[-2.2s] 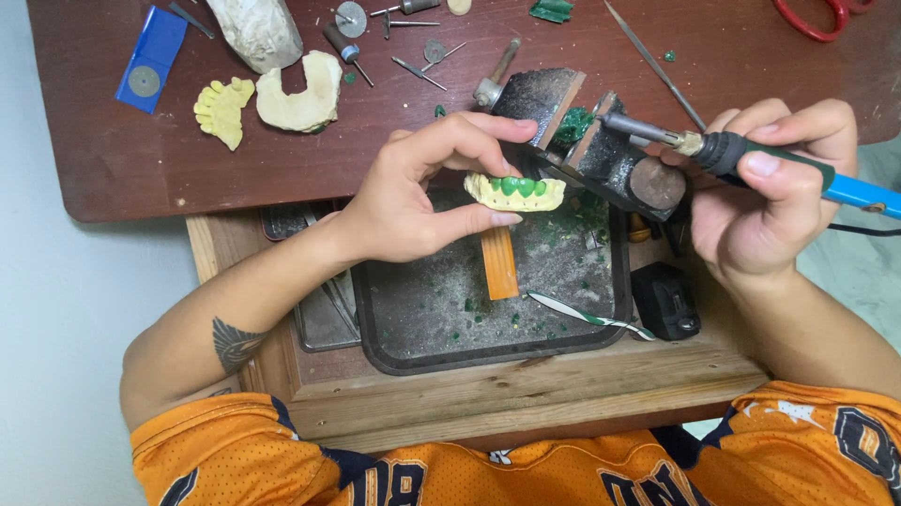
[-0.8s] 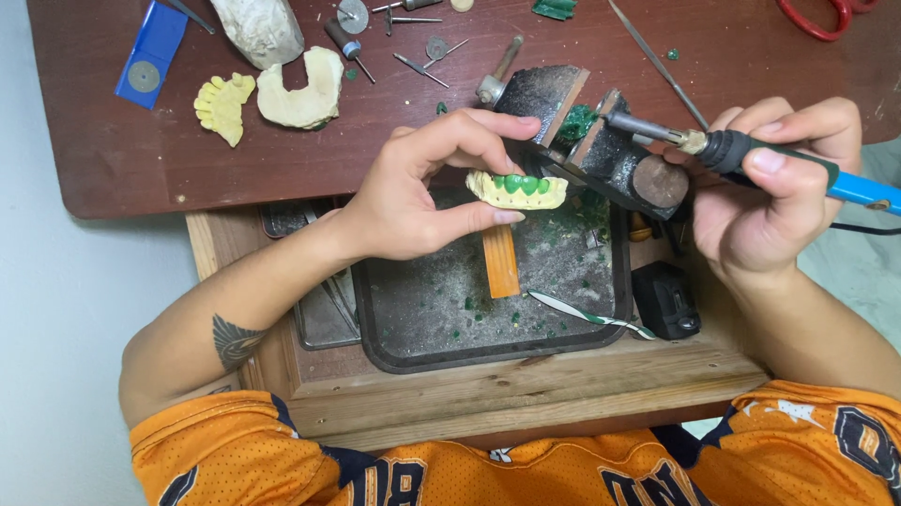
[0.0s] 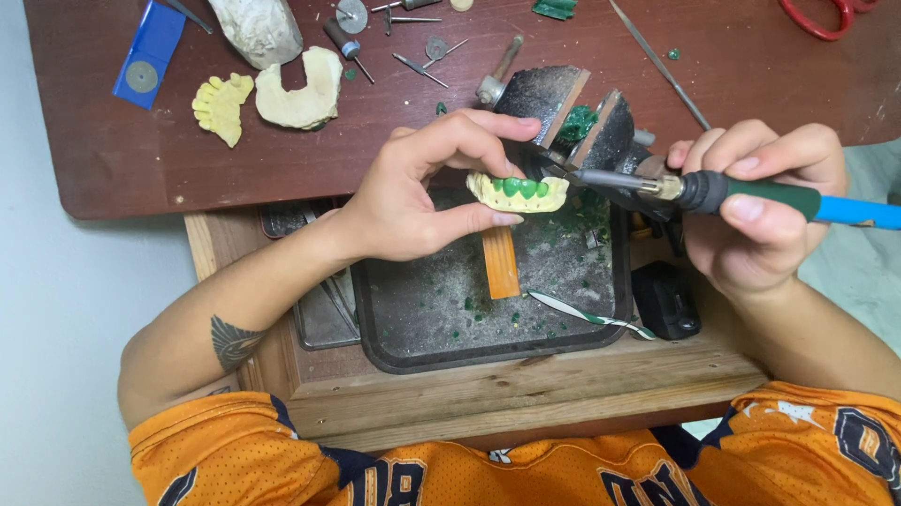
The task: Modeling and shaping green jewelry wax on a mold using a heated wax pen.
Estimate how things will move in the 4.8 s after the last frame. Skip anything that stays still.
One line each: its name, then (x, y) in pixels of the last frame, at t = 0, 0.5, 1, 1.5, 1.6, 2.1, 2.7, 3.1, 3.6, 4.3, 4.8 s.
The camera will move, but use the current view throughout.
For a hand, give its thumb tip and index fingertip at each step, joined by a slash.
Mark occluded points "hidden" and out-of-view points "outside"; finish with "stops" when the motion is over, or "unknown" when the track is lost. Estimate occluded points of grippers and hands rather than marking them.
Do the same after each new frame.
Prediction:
blue and green heated wax pen: (739, 195) (725, 200) (723, 200) (725, 198) (725, 197) (722, 200) (724, 199) (725, 198) (731, 195) (762, 167) (761, 161)
left hand: (503, 219)/(498, 176) (504, 218)/(497, 177) (504, 218)/(497, 177) (505, 217)/(498, 176) (504, 218)/(497, 177) (504, 218)/(499, 176) (503, 219)/(498, 176) (503, 219)/(498, 176) (503, 218)/(499, 178) (494, 221)/(494, 199) (502, 212)/(498, 164)
right hand: (732, 202)/(760, 171) (706, 212)/(735, 179) (704, 209)/(732, 178) (709, 205)/(736, 176) (711, 205)/(738, 177) (703, 212)/(733, 180) (706, 210)/(736, 180) (706, 208)/(739, 178) (718, 205)/(746, 175) (762, 187)/(774, 142) (757, 164)/(779, 135)

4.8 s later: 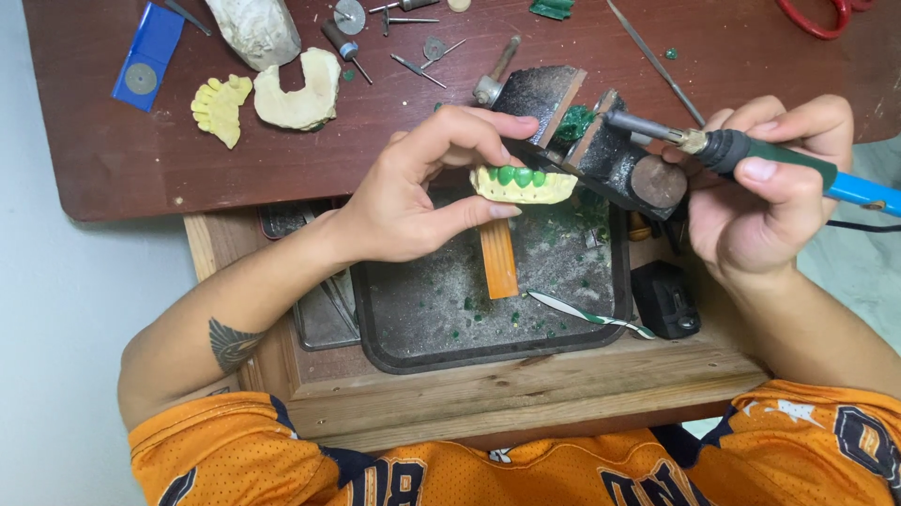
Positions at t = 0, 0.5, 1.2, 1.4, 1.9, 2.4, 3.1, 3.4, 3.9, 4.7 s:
blue and green heated wax pen: (760, 159) (757, 159) (759, 160) (758, 159) (761, 156) (762, 160) (732, 198) stops
right hand: (757, 162)/(778, 133) (751, 160)/(774, 132) (755, 160)/(776, 132) (755, 161)/(776, 134) (758, 157)/(779, 129) (759, 161)/(778, 134) (712, 216)/(748, 178) (706, 219)/(743, 180) stops

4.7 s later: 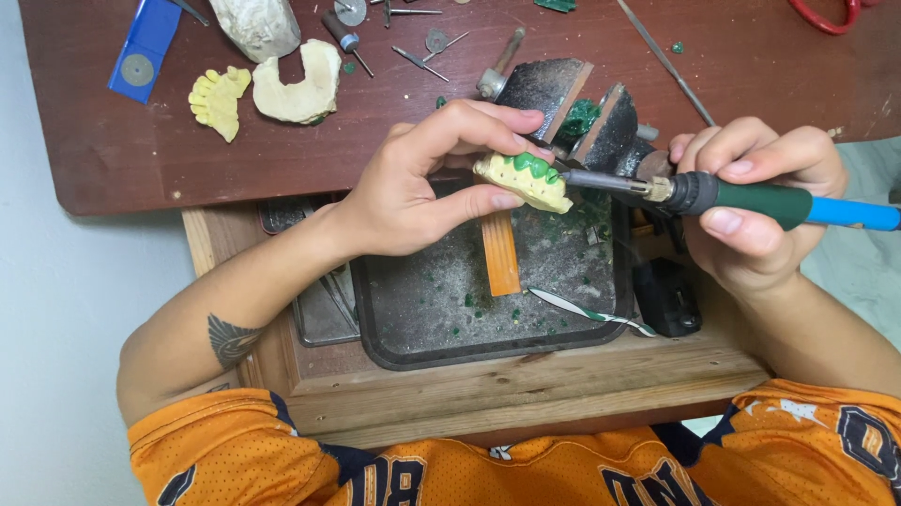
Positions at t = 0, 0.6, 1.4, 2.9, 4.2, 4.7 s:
blue and green heated wax pen: (732, 197) (734, 197) (763, 166) (755, 165) (737, 194) (735, 194)
right hand: (708, 217)/(747, 179) (711, 217)/(750, 179) (758, 170)/(783, 142) (747, 173)/(775, 143) (719, 209)/(753, 172) (716, 209)/(748, 174)

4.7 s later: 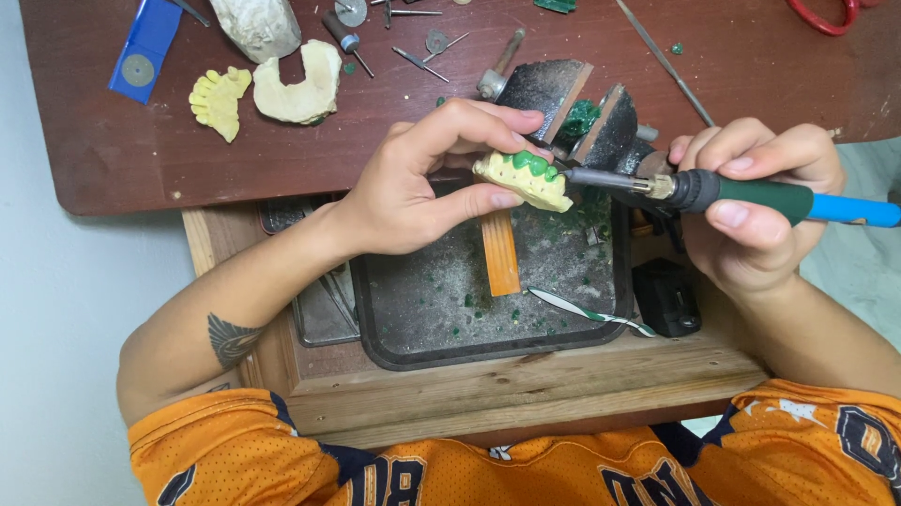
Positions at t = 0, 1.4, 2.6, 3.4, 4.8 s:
blue and green heated wax pen: (735, 194) (739, 193) (763, 160) (764, 158) (730, 194)
right hand: (715, 209)/(748, 174) (722, 206)/(758, 171) (762, 159)/(783, 135) (763, 159)/(785, 134) (712, 208)/(747, 174)

